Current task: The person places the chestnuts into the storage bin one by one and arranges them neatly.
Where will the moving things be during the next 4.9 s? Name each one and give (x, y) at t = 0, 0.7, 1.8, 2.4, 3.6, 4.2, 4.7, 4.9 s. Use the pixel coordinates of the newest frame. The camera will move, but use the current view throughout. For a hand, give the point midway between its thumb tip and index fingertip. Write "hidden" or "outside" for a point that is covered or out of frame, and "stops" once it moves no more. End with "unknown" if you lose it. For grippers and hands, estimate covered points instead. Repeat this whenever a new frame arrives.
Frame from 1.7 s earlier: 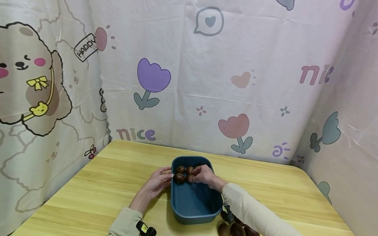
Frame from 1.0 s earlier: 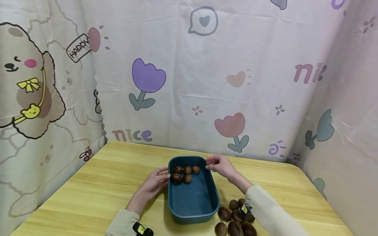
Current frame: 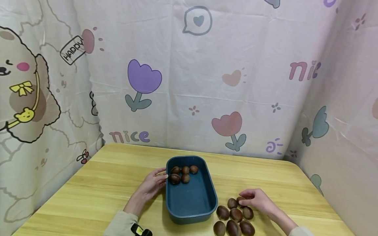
small brown chestnut: (242, 201) (240, 196) (220, 176) (201, 170) (190, 173) (192, 175) stops
right hand: (237, 202) (238, 199) (216, 177) (197, 172) (187, 175) (189, 179) (189, 177) (188, 168)

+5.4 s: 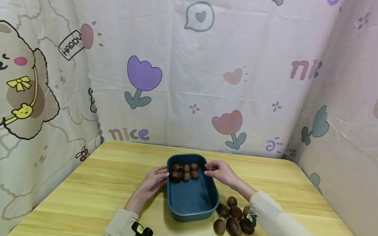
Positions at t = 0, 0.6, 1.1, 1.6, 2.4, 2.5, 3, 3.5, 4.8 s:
dark brown chestnut: (223, 210) (223, 210) (222, 210) (222, 209) (225, 197) (225, 194) (222, 176) (204, 171) (176, 178)
right hand: (201, 171) (218, 196) (217, 213) (216, 214) (219, 201) (220, 197) (216, 178) (198, 174) (171, 182)

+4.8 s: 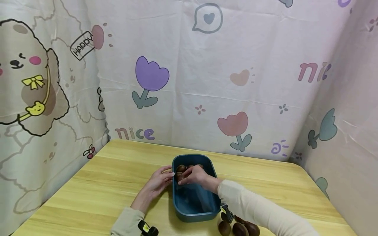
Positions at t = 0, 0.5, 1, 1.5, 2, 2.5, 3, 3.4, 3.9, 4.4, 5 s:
dark brown chestnut: (181, 178) (181, 184) (181, 186) stops
round brown chestnut: (260, 215) (260, 215) (260, 215) (260, 215) (260, 215) (260, 215) (260, 215) (260, 214) (256, 207) (248, 190) (227, 174)
right hand: (176, 182) (176, 188) (178, 189) (192, 169) (215, 175) (235, 195) (251, 214) (255, 217) (252, 211) (243, 194) (222, 178)

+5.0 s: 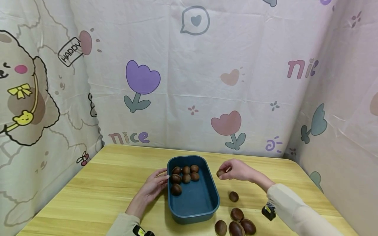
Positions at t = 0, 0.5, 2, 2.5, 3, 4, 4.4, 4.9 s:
round brown chestnut: (220, 173) (204, 175) (187, 187) stops
reddish brown chestnut: (237, 214) (237, 214) (237, 214) (237, 214) (237, 214) (236, 213) (237, 207) (235, 194)
right hand: (216, 178) (199, 178) (184, 186) (192, 170) (214, 187) (230, 217) (230, 212) (229, 197)

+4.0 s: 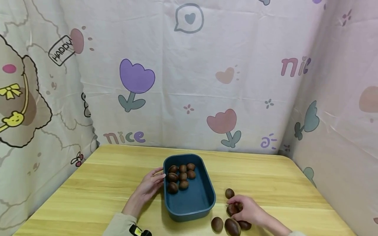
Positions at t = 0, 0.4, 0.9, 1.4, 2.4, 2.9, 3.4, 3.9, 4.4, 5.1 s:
reddish brown chestnut: (232, 210) (233, 204) (231, 191) (223, 182) (203, 171) (192, 173) (191, 176) (190, 180) stops
right hand: (226, 214) (226, 209) (225, 194) (217, 184) (197, 174) (185, 178) (184, 181) (186, 184) (184, 180) (206, 178)

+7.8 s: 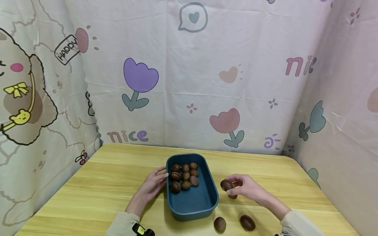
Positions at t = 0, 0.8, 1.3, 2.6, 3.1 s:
large dark chestnut: (227, 186) (201, 178) (187, 188) (176, 195) (176, 195)
right hand: (222, 188) (196, 181) (181, 191) (174, 197) (175, 195)

